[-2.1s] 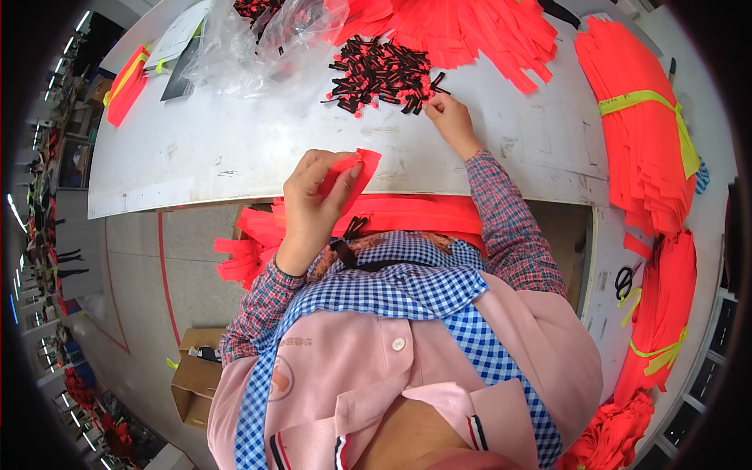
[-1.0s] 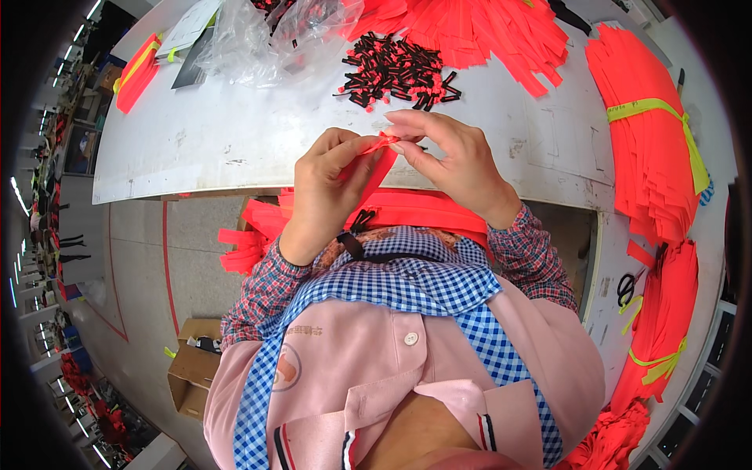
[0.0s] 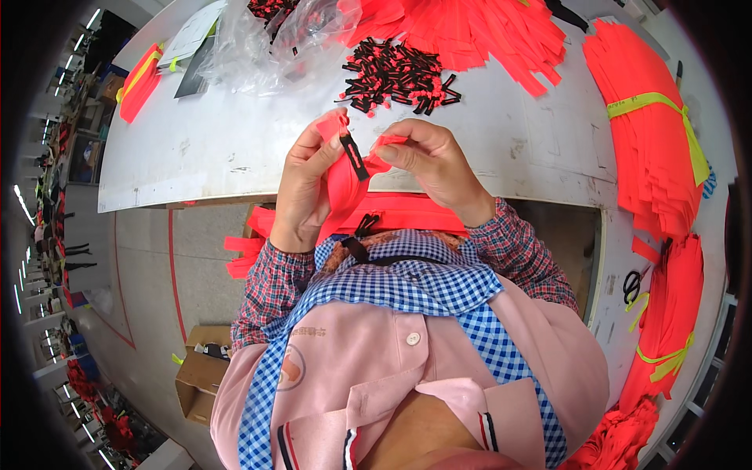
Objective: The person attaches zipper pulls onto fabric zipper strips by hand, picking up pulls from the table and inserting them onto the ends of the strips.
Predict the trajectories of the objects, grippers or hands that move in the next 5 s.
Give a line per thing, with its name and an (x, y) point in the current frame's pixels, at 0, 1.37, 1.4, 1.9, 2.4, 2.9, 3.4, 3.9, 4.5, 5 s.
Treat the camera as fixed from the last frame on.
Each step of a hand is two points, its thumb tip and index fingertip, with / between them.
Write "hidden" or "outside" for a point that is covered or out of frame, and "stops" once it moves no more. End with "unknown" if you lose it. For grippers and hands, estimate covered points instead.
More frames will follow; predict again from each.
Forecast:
neon red zipper strip: (345, 186) (356, 181) (355, 182) (354, 199) (355, 201) (356, 200) (369, 188) (206, 235) (342, 220) (377, 158)
black and red zipper pull: (354, 155) (347, 191) (347, 192) (344, 200) (346, 200) (340, 188) (272, 221) (202, 260) hidden hidden
left hand: (338, 143)/(342, 115) (356, 175)/(366, 159) (355, 176)/(365, 161) (355, 188)/(366, 175) (358, 190)/(368, 178) (364, 190)/(370, 174) (370, 172)/(368, 165) unknown
right hand: (386, 149)/(375, 142) (375, 174)/(372, 153) (372, 177)/(370, 155) (369, 188)/(372, 174) (371, 193)/(373, 176) (370, 188)/(378, 175) (340, 216)/(336, 199) (316, 278)/(303, 255) (387, 227)/(373, 204) (396, 128)/(398, 127)

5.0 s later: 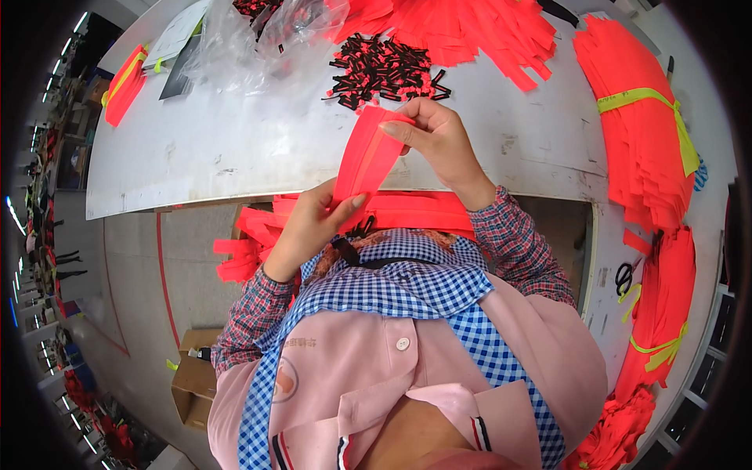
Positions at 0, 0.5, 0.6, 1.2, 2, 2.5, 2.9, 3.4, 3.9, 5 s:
neon red zipper strip: (368, 159) (368, 186) (367, 184) (354, 184) (338, 202) (334, 208) (331, 200) (336, 189) (342, 179) (358, 185)
black and red zipper pull: hidden hidden hidden hidden hidden hidden hidden (429, 96) (421, 102) (379, 152)
left hand: (362, 200)/(364, 187) (364, 164)/(363, 152) (361, 165)/(364, 151) (347, 174)/(349, 162) (278, 316)/(287, 310) (273, 314)/(282, 311) (336, 185)/(339, 175) (339, 168)/(334, 151) (344, 155)/(340, 142) (353, 168)/(360, 151)
right hand: (388, 128)/(389, 126) (365, 158)/(364, 170) (371, 149)/(366, 163) (389, 150)/(381, 129) (352, 204)/(341, 195) (347, 211)/(341, 205) (341, 204)/(337, 194) (428, 102)/(428, 94) (424, 102)/(429, 101) (377, 158)/(365, 129)

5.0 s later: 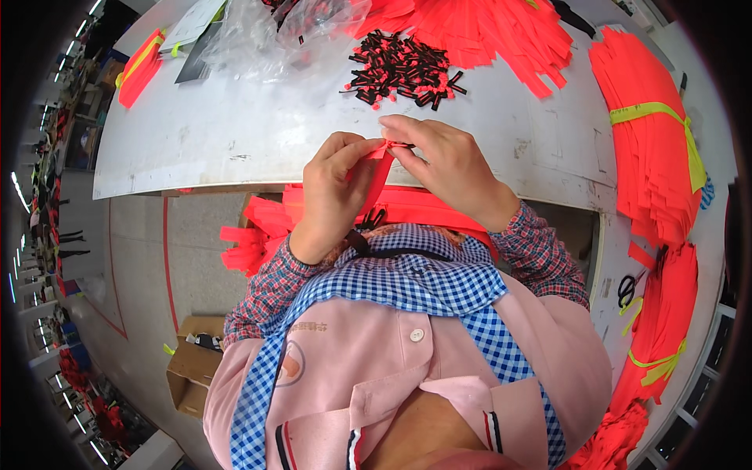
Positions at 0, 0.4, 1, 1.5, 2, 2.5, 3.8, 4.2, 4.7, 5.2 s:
neon red zipper strip: (376, 176) (362, 181) (361, 194) (353, 199) (355, 194) (352, 207) (356, 204) (356, 204) (357, 205) (362, 216)
black and red zipper pull: (399, 145) (379, 166) (370, 177) (361, 188) (373, 198) hidden (374, 207) (375, 208) (374, 215) (379, 217)
left hand: (372, 159)/(380, 142) (365, 148)/(371, 136) (358, 153)/(369, 125) (365, 162)/(376, 138) (364, 183)/(371, 167) (369, 192)/(379, 174) (368, 194)/(373, 179) (370, 192)/(375, 179) (372, 196)/(376, 185) (374, 194)/(381, 187)
right hand: (397, 151)/(388, 121) (387, 154)/(380, 144) (386, 150)/(381, 156) (385, 159)/(376, 159) (380, 181)/(379, 166) (376, 194)/(379, 176) (376, 192)/(381, 176) (376, 191)/(383, 178) stops

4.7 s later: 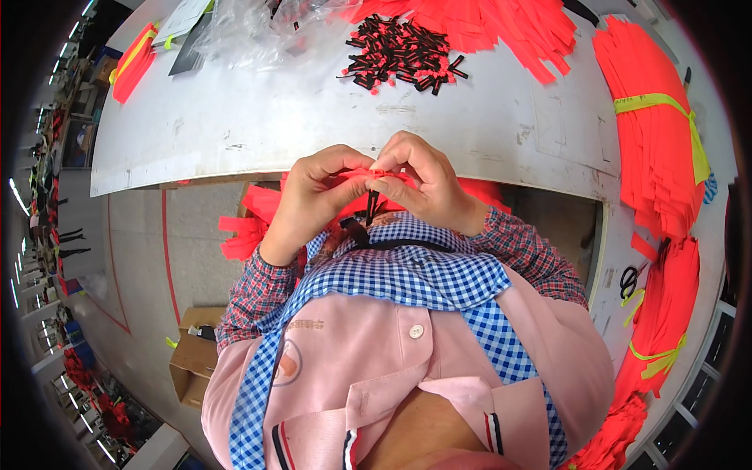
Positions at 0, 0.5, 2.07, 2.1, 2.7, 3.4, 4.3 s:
neon red zipper strip: (355, 194) (360, 205) (377, 199) (377, 201) (380, 196) (399, 164) hidden
black and red zipper pull: (372, 203) (378, 206) (388, 189) (388, 191) (390, 190) (408, 197) hidden
left hand: (371, 184)/(374, 172) (373, 181)/(379, 174) (375, 177)/(383, 177) (375, 178)/(383, 178) (377, 173)/(383, 174) (407, 174)/(409, 176) (331, 207)/(307, 214)
right hand: (374, 187)/(381, 172) (375, 182)/(383, 170) (390, 180)/(384, 184) (390, 181)/(384, 184) (391, 178)/(384, 181) (420, 139)/(413, 140) (528, 183)/(540, 173)

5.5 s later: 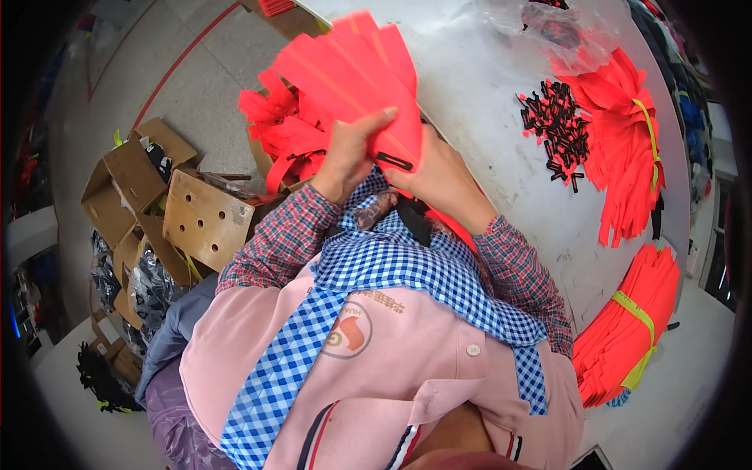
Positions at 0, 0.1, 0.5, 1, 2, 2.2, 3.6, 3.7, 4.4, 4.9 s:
bunch of red zipper strips with black pulls: (370, 106) (356, 93) (253, 101) (148, 91) (317, 119) (298, 100) stops
neon red zipper strip: hidden hidden hidden hidden hidden hidden (671, 154) (673, 76) (538, 217) (525, 218)
left hand: (390, 111)/(384, 95) (366, 99)/(364, 86) (142, 76)/(152, 58) (71, 117)/(56, 105) (298, 86)/(292, 67) (335, 71)/(338, 51) (647, 108)/(656, 106) unknown
right hand: (389, 174)/(414, 136) (377, 171)/(403, 124) (371, 180)/(373, 109) (417, 133)/(427, 91) (577, 172)/(582, 168) (606, 164)/(611, 169) (616, 238)/(620, 233) (614, 246)/(617, 241) (580, 222)/(571, 207) (552, 196)/(541, 195)

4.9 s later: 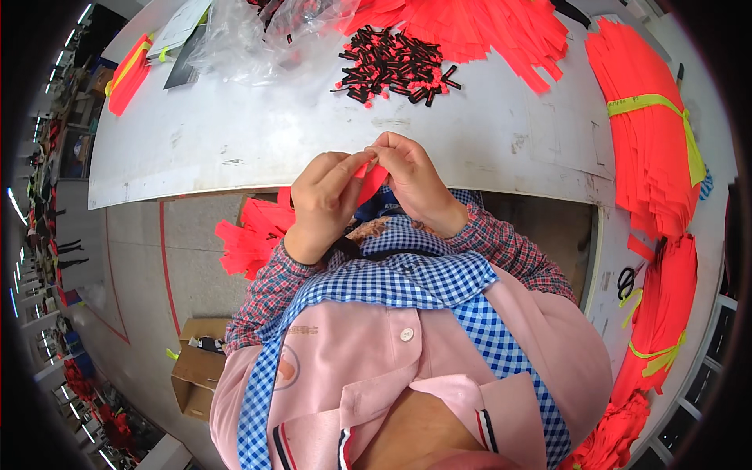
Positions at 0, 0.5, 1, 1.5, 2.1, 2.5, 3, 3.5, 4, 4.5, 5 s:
neon red zipper strip: (368, 186) (344, 186) (338, 183) (351, 178) (337, 191) (333, 186) (333, 189) (337, 186) (331, 191) (334, 198) (339, 197)
black and red zipper pull: hidden (384, 98) (391, 91) (368, 140) (356, 171) (353, 166) (353, 170) (360, 160) (343, 150) (338, 169) (346, 170)
left hand: (362, 166)/(367, 152) (344, 168)/(345, 153) (338, 161)/(337, 149) (352, 160)/(353, 148) (342, 161)/(343, 153) (339, 158)/(340, 149) (339, 160)/(340, 151) (343, 147)/(348, 139) (318, 140)/(320, 115) (327, 156)/(335, 120) (329, 154)/(339, 128)
right hand: (374, 147)/(368, 156) (379, 103)/(389, 102) (398, 94)/(390, 97) (360, 152)/(361, 134) (432, 218)/(421, 193) (526, 330)/(480, 338) (496, 319)/(472, 326) (375, 140)/(366, 131) (354, 140)/(344, 134) (351, 146)/(343, 151) (353, 144)/(348, 151)

